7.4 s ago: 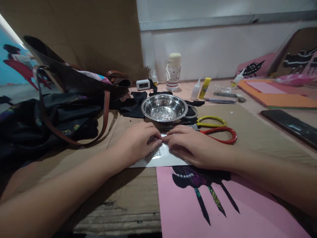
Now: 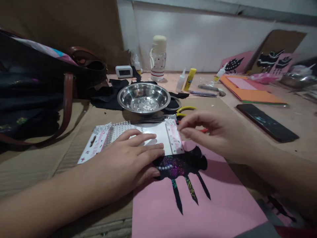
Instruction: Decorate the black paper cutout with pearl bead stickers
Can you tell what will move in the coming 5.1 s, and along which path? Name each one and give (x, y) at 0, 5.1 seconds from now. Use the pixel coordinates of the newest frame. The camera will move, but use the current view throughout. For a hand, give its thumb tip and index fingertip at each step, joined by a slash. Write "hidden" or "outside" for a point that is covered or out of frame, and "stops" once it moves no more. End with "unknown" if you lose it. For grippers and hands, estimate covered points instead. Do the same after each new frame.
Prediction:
right hand: (182, 129)/(178, 131) (189, 134)/(182, 136)

